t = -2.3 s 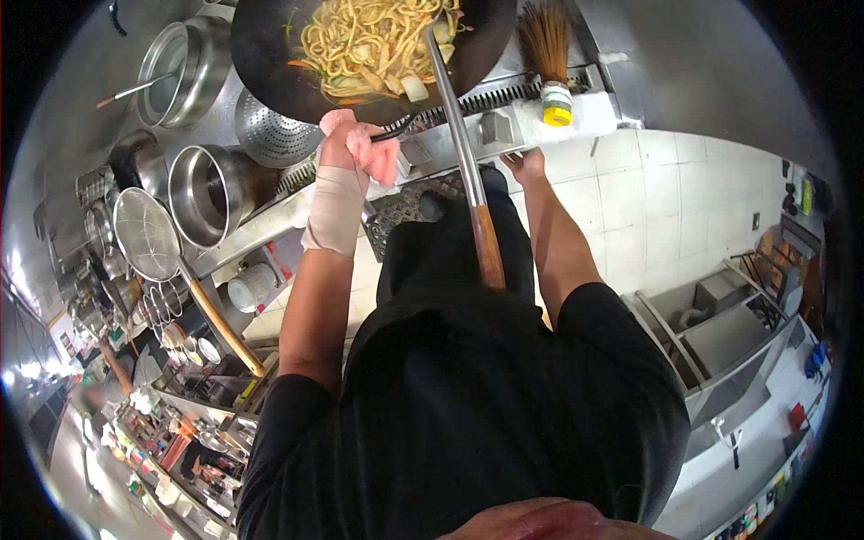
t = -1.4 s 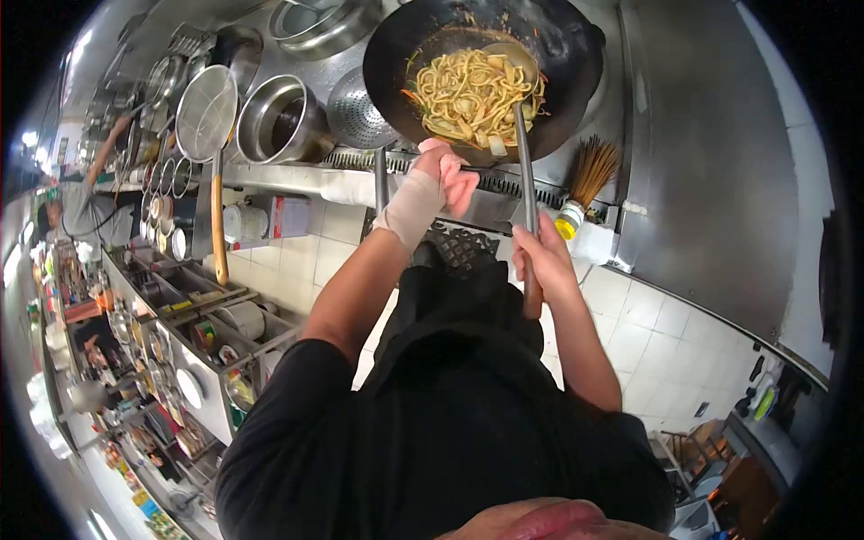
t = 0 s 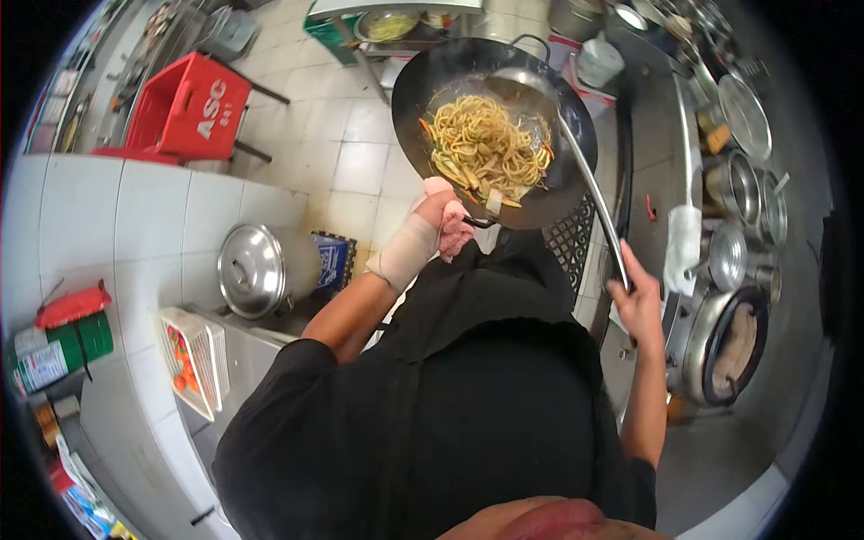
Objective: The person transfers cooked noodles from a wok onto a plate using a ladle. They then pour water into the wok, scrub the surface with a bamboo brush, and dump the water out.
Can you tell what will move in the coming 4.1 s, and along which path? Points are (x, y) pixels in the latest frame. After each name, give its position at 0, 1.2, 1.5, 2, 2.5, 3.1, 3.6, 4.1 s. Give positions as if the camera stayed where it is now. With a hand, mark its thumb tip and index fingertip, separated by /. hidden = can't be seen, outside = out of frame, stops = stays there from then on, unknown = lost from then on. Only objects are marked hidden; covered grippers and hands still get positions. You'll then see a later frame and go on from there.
black wok: (493, 132) (381, 99) (328, 54) outside outside outside outside outside
long steel ladle with wooden handle: (583, 169) (432, 125) (397, 72) outside outside outside outside outside
pink cloth: (450, 223) (383, 163) (316, 125) (322, 32) outside outside outside outside
stir-fried noodles: (486, 146) (356, 96) (307, 45) outside outside outside outside outside
left hand: (452, 193)/(458, 217) (375, 143)/(392, 160) (312, 112)/(320, 121) (315, 15)/(314, 22) outside outside outside outside
right hand: (618, 286)/(623, 243) (466, 115)/(455, 124) (430, 59)/(412, 67) outside outside (503, 3)/outside outside outside

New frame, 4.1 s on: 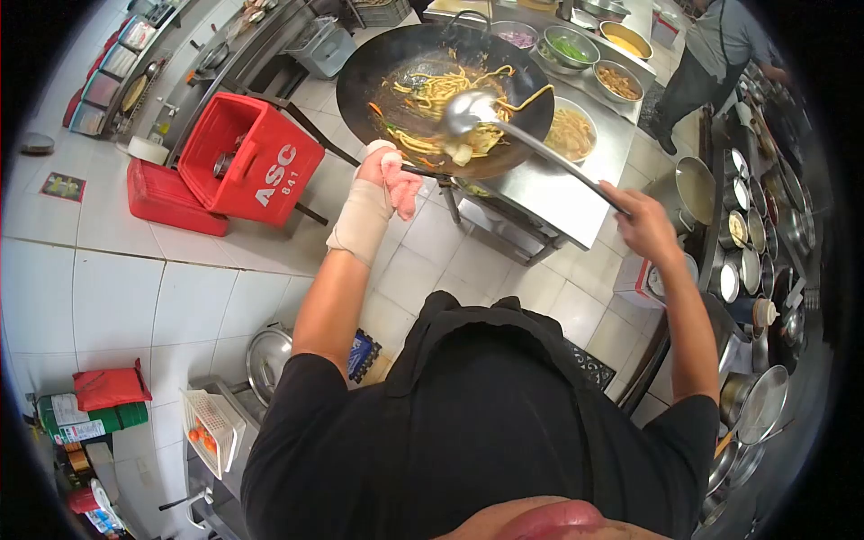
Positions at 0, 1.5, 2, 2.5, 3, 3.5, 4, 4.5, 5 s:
black wok: (444, 101) (446, 134) (436, 138) (429, 140) (429, 141) (423, 138) (433, 138) (445, 133) (447, 131)
long steel ladle with wooden handle: (551, 155) (530, 181) (513, 184) (531, 148) (512, 156) (512, 136) (584, 120) (605, 162) (612, 167)
pink cloth: (396, 178) (400, 210) (400, 221) (412, 225) (421, 229) (420, 228) (423, 230) (434, 227) (435, 227)
stir-fried noodles: (452, 108) (481, 142) (467, 146) (456, 147) (464, 151) (454, 147) (465, 144) (475, 138) (477, 138)
left hand: (393, 148)/(386, 162) (395, 179)/(392, 189) (405, 198)/(392, 209) (409, 198)/(404, 211) (417, 206)/(408, 215) (411, 200)/(412, 219) (416, 207)/(431, 214) (427, 203)/(445, 223) (426, 199)/(442, 219)
right hand: (625, 218)/(605, 183) (598, 223)/(577, 203) (591, 220)/(564, 200) (591, 208)/(577, 176) (571, 194)/(550, 169) (565, 185)/(552, 157) (630, 186)/(622, 152) (630, 219)/(629, 189) (640, 241)/(642, 211)

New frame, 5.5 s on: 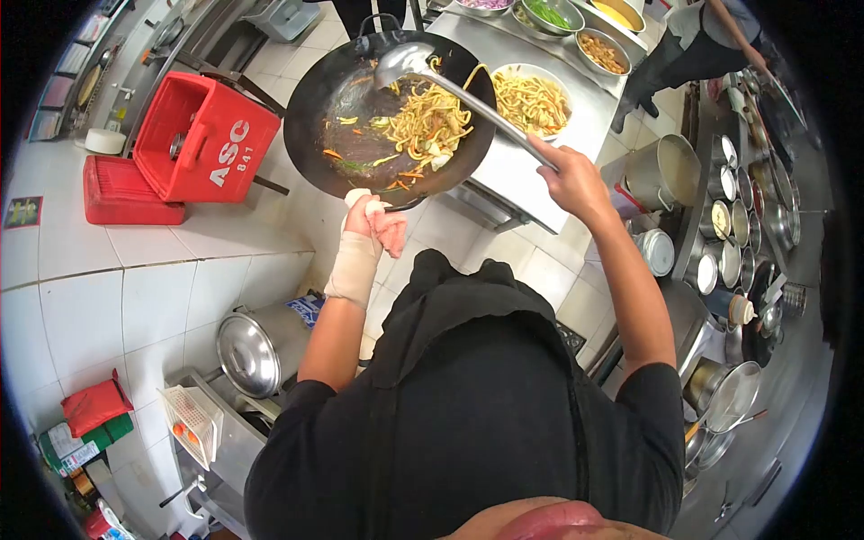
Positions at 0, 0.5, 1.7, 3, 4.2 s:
black wok: (389, 117) (386, 119) (381, 116) (399, 53) (420, 62)
long steel ladle with wooden handle: (489, 113) (544, 118) (502, 148) (601, 119) (535, 93)
pink cloth: (382, 224) (382, 220) (382, 213) (394, 157) (403, 162)
stir-fried noodles: (429, 121) (416, 136) (403, 136) (497, 93) (504, 87)
left hand: (376, 197)/(385, 212) (370, 195)/(381, 204) (375, 187)/(373, 203) (380, 122)/(380, 143) (388, 129)/(389, 145)
right hand: (548, 170)/(535, 138) (621, 186)/(601, 150) (562, 223)/(552, 187) (683, 204)/(661, 156) (584, 147)/(574, 115)

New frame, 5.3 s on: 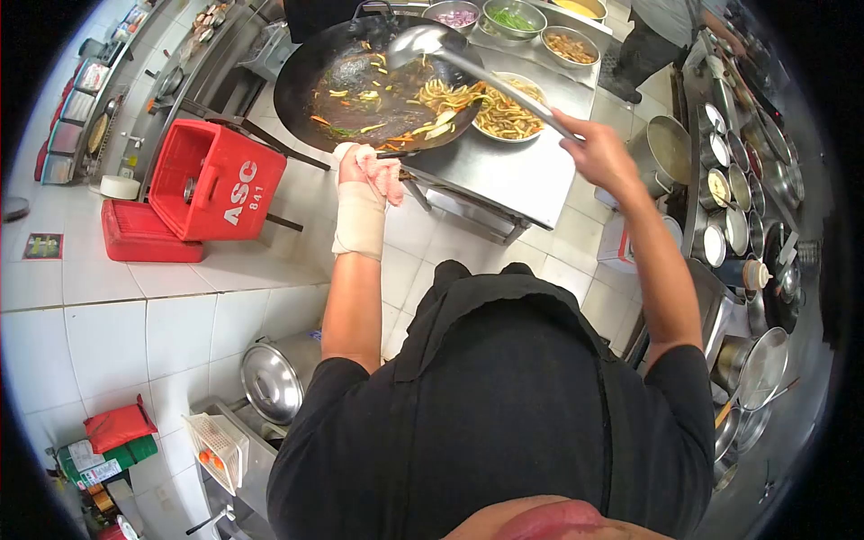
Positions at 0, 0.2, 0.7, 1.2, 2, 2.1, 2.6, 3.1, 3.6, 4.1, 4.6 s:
black wok: (379, 86) (378, 79) (384, 76) (374, 80) (364, 82) (366, 80) (363, 99) (360, 121) (358, 130) (361, 138) (354, 134)
long steel ladle with wooden handle: (502, 86) (483, 90) (588, 96) (523, 93) (438, 80) (409, 78) (436, 81) (487, 118) (474, 147) (473, 165) (389, 141)
pink cloth: (375, 171) (374, 166) (374, 158) (371, 160) (358, 166) (358, 166) (357, 180) (359, 200) (365, 211) (371, 213) (364, 206)
left hand: (364, 144)/(360, 169) (360, 138)/(353, 163) (369, 131)/(359, 144) (359, 132)/(354, 154) (344, 140)/(345, 149) (339, 139)/(340, 148) (347, 154)/(346, 167) (344, 177)/(349, 190) (349, 188)/(353, 208) (358, 192)/(375, 205) (359, 187)/(360, 199)
right hand: (566, 141)/(553, 109) (544, 133)/(529, 106) (667, 164)/(648, 127) (583, 162)/(578, 129) (511, 124)/(494, 97) (473, 116)/(461, 92) (498, 118)/(484, 93) (560, 155)/(536, 125) (536, 179)/(520, 150) (539, 201)/(522, 172) (444, 175)/(432, 153)

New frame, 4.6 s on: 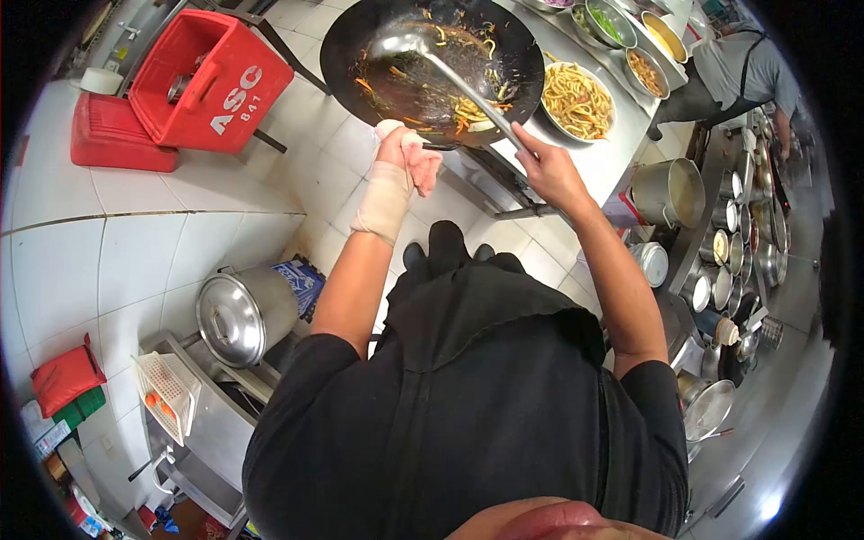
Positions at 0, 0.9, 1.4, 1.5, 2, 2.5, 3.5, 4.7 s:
black wok: (432, 70) (500, 1) (523, 35) (511, 37) (526, 21) (576, 63) (427, 272) outside
long steel ladle with wooden handle: (473, 94) (643, 109) (683, 154) (649, 137) (631, 140) (688, 171) (517, 385) outside
pink cloth: (416, 157) (431, 91) (450, 109) (446, 109) (441, 97) (458, 122) (294, 272) (506, 528)
left hand: (416, 133)/(413, 147) (423, 52)/(416, 71) (446, 73)/(441, 90) (437, 74)/(437, 86) (435, 61)/(427, 78) (455, 82)/(445, 102) (310, 259)/(313, 246) (516, 530)/(515, 525)
right hand: (523, 156)/(516, 128) (698, 199)/(690, 164) (713, 245)/(716, 213) (686, 229)/(690, 198) (686, 222)/(680, 190) (708, 248)/(715, 222) (478, 435)/(489, 411) outside

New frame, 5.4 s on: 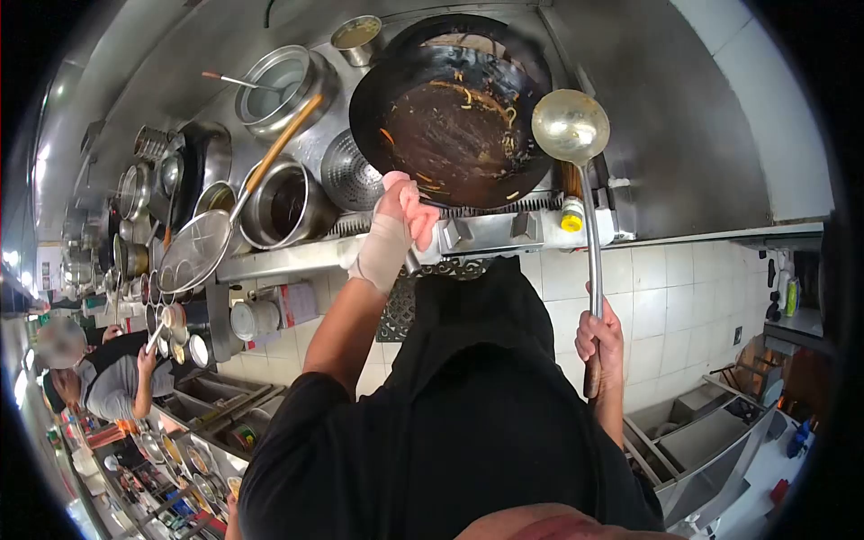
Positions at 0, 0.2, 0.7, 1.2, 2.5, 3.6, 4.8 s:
black wok: (451, 124) (455, 94) (460, 76) (450, 88) stops
long steel ladle with wooden handle: (591, 236) (588, 190) (520, 130) (502, 126) (502, 126) (502, 126) (308, 75)
pink cloth: (413, 211) (431, 177) (455, 153) (376, 288) (350, 384) (345, 364) (373, 401)
left hand: (410, 177)/(406, 186) (424, 150)/(421, 160) (447, 132)/(446, 140) (372, 265)/(382, 289) (341, 364)/(340, 371) (341, 348)/(342, 358) (365, 388)/(366, 393)
right hand: (592, 316)/(589, 285) (596, 267)/(589, 240) (533, 168)/(527, 168) (358, 207)/(354, 199) (487, 274)/(482, 278) (526, 258)/(528, 253) (320, 109)/(315, 97)

